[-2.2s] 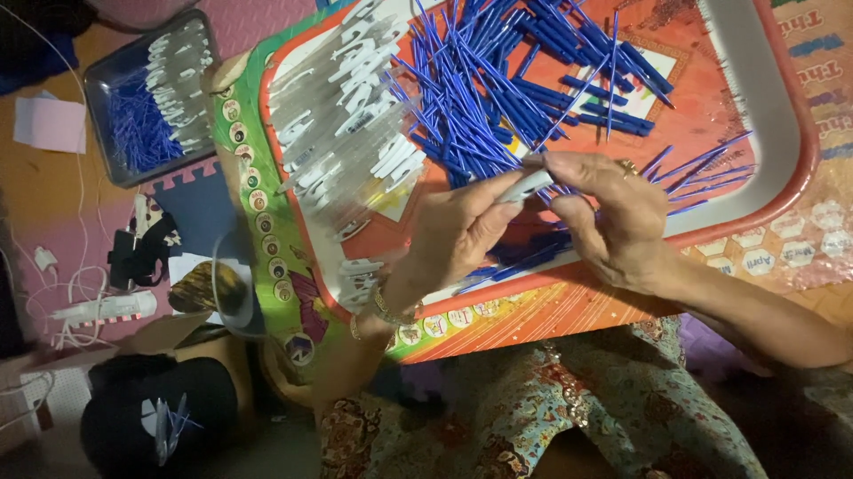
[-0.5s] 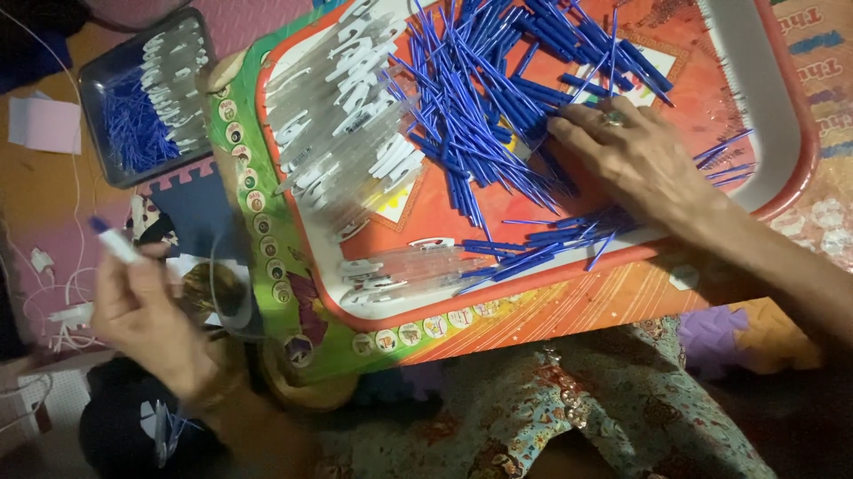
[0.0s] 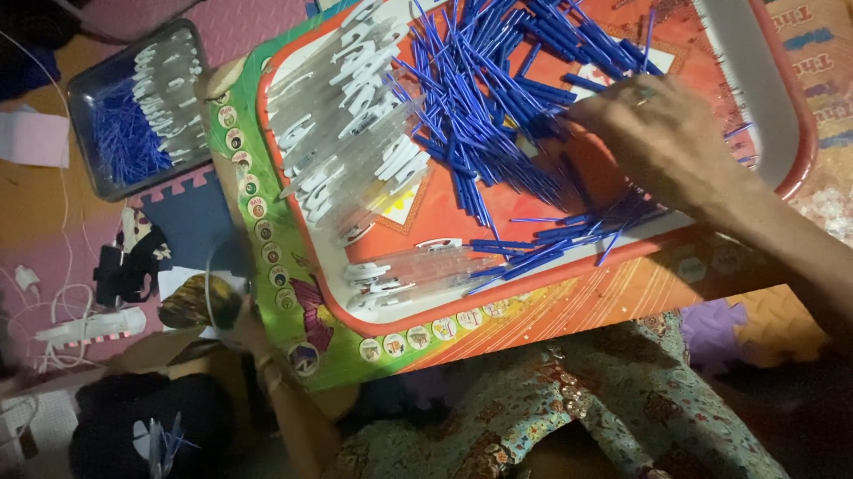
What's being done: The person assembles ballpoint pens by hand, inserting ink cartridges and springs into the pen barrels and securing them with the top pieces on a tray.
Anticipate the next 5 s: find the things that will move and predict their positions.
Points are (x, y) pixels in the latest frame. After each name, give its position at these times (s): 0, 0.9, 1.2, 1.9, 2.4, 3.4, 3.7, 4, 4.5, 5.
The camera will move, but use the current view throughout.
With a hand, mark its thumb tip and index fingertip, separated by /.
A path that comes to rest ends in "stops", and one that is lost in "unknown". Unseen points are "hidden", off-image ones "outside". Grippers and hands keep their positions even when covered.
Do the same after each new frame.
thin blue ink cartridge: hidden (833, 58) (841, 67) (844, 63) outside (770, 79) (830, 53) (823, 63) (794, 66) (754, 77)
small metal spring: hidden hidden hidden hidden hidden (664, 110) (720, 86) (710, 99) (692, 102) (675, 107)
left hand: (255, 297)/(255, 288) (591, 72)/(640, 56) (632, 28)/(665, 15) (638, 43)/(674, 31) (684, 67)/(701, 61) (651, 131)/(663, 89) (608, 82)/(646, 60) (619, 72)/(643, 58) (570, 116)/(561, 88) (404, 176)/(394, 175)
right hand: (607, 110)/(594, 118) (802, 66)/(789, 66) (792, 78)/(776, 81) (798, 74)/(777, 85) (844, 67)/(833, 60) (709, 99)/(690, 96) (799, 57)/(776, 64) (779, 76)/(756, 92) (757, 72)/(733, 86) (740, 77)/(725, 89)

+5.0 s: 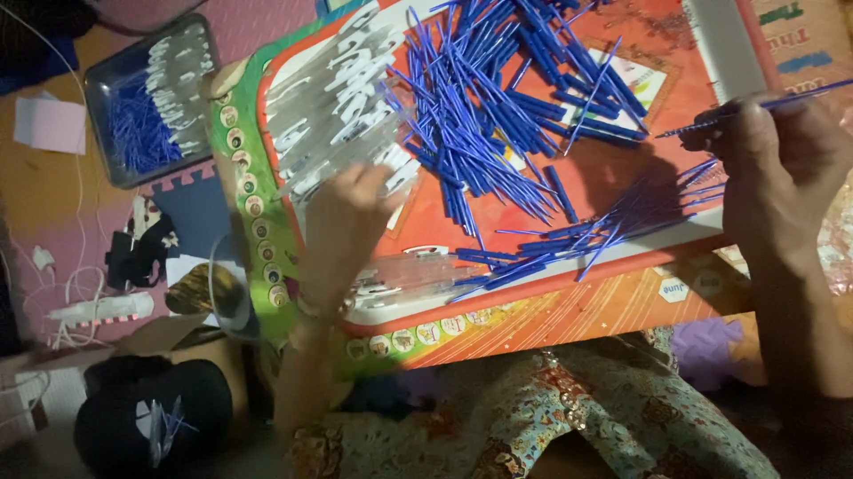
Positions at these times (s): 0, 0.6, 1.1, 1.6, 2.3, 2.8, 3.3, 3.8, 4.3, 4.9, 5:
thin blue ink cartridge: (762, 106) (725, 115) (620, 139) (583, 147) (623, 135) hidden hidden hidden hidden hidden hidden
small metal spring: (678, 132) (633, 152) (542, 187) (513, 192) (509, 181) hidden hidden hidden hidden hidden hidden
clear pen barrel with white clip: hidden hidden hidden (369, 211) (455, 204) (481, 191) (468, 182) (493, 209) (496, 212) (488, 220) (488, 221)
dark blue pen top piece: hidden hidden hidden hidden hidden hidden hidden (606, 162) (594, 166) (584, 172) (576, 176)
left hand: (398, 189)/(387, 188) (387, 210)/(377, 183) (409, 208)/(381, 185) (398, 196)/(393, 181) (469, 210)/(470, 188) (491, 205)/(491, 176) (471, 193)/(478, 155) (499, 218)/(511, 180) (502, 228)/(518, 188) (505, 238)/(520, 186) (506, 238)/(521, 187)
right hand: (748, 106)/(732, 116) (681, 128)/(668, 135) (582, 162)/(571, 162) (543, 174)/(532, 171) (556, 158)/(543, 156) (526, 197)/(520, 156) (580, 194)/(567, 171) (564, 196)/(561, 174) (553, 200)/(554, 180) (543, 206)/(544, 191) (539, 208)/(539, 192)

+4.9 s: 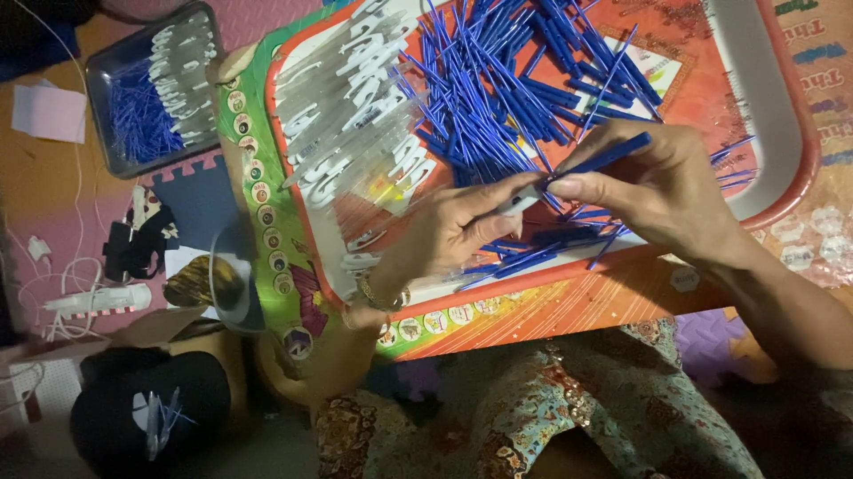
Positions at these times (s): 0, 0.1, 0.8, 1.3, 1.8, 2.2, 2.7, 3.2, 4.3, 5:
clear pen barrel with white clip: (500, 209) (500, 210) (498, 214) (494, 216) (494, 211) (489, 202) (489, 206) (489, 202) (472, 188) (468, 192)
dark blue pen top piece: (600, 160) (591, 164) (574, 169) (558, 177) (553, 177) (529, 175) (531, 182) (527, 179) (506, 144) (501, 155)
left hand: (517, 227)/(533, 176) (518, 228)/(534, 177) (507, 225)/(533, 181) (505, 222)/(529, 185) (504, 216)/(531, 188) (501, 214)/(524, 177) (498, 209)/(511, 233) (499, 206)/(515, 221) (477, 186)/(483, 222) (472, 193)/(483, 226)
right hand: (557, 194)/(558, 179) (554, 196)/(553, 181) (574, 174)/(567, 157) (556, 188)/(553, 172) (549, 184)/(548, 169) (533, 213)/(513, 166) (540, 180)/(526, 170) (533, 187)/(522, 162) (527, 163)/(513, 129) (512, 184)/(507, 146)

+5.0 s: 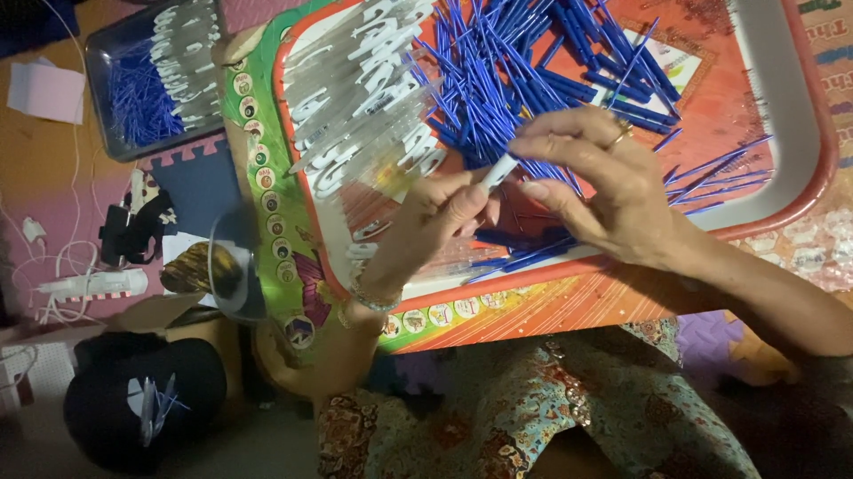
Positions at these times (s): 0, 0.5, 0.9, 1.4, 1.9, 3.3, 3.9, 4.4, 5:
clear pen barrel with white clip: (480, 190) (135, 241) hidden hidden hidden hidden hidden hidden hidden
dark blue pen top piece: (516, 153) (101, 201) hidden hidden hidden hidden hidden hidden hidden
thin blue ink cartridge: hidden hidden hidden hidden hidden outside (785, 144) (742, 149) (655, 174)
small metal spring: hidden hidden hidden hidden hidden (690, 136) (672, 150) (632, 163) (561, 193)
left hand: (486, 191)/(494, 225) (152, 247)/(148, 226) (237, 272)/(244, 293) (204, 253)/(179, 247) (529, 75)/(550, 48) (662, 141)/(691, 127) (658, 168)/(677, 129) (495, 178)/(492, 153) (462, 216)/(456, 203)
right hand: (526, 183)/(523, 144) (752, 79)/(750, 54) (696, 127)/(701, 114) (696, 127)/(690, 113) (765, 201)/(739, 193) (742, 131)/(744, 136) (723, 147)/(694, 134) (690, 161)/(672, 150) (611, 187)/(594, 175)

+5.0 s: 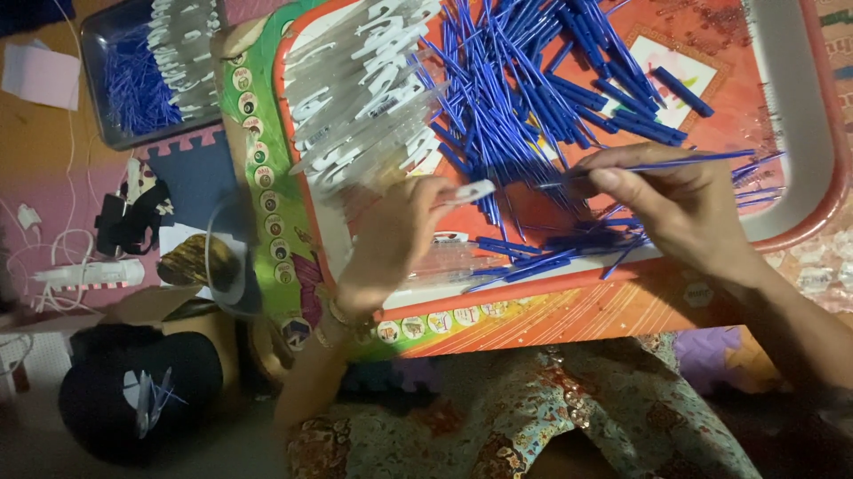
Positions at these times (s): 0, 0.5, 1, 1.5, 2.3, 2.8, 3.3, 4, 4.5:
thin blue ink cartridge: (646, 166) (657, 174) (581, 158) hidden hidden hidden hidden hidden hidden
clear pen barrel with white clip: (443, 201) (488, 198) (499, 187) (491, 160) (507, 188) (503, 192) (507, 198) (506, 187) (508, 194)
dark blue pen top piece: hidden hidden hidden hidden (622, 135) (586, 148) (587, 165) (574, 159) (560, 174)
left hand: (454, 205)/(449, 192) (491, 210)/(493, 182) (501, 200)/(507, 164) (494, 185)/(489, 146) (523, 198)/(532, 160) (516, 202)/(539, 155) (521, 208)/(540, 163) (518, 204)/(523, 167) (529, 207)/(536, 172)
right hand: (602, 178)/(586, 166) (593, 188)/(577, 175) (544, 197)/(523, 165) (618, 117)/(594, 101) (591, 161)/(592, 146) (597, 154)/(586, 122) (588, 174)/(584, 150) (574, 177)/(589, 136) (570, 173)/(562, 161)

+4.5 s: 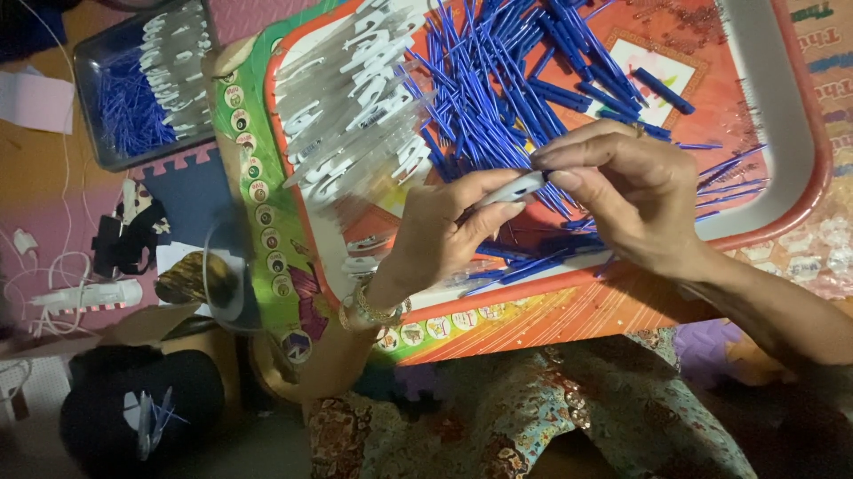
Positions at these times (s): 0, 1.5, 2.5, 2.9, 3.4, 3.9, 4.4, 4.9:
thin blue ink cartridge: hidden hidden hidden (571, 139) (550, 146) (517, 155) (576, 153) (573, 163)
small metal spring: hidden hidden hidden hidden (504, 163) (433, 140) (471, 170) (469, 169)
left hand: (517, 209)/(523, 174) (227, 272)/(237, 277) (384, 167)/(378, 136) (494, 187)/(495, 147) (484, 170)/(477, 146) (429, 151)/(432, 143) (454, 167)/(456, 165) (452, 164)/(453, 160)
right hand: (554, 174)/(546, 162) (696, 123)/(665, 110) (714, 66)/(727, 71) (559, 162)/(561, 144) (512, 180)/(519, 165) (513, 170)/(511, 189) (557, 164)/(544, 161) (550, 171)/(538, 163)

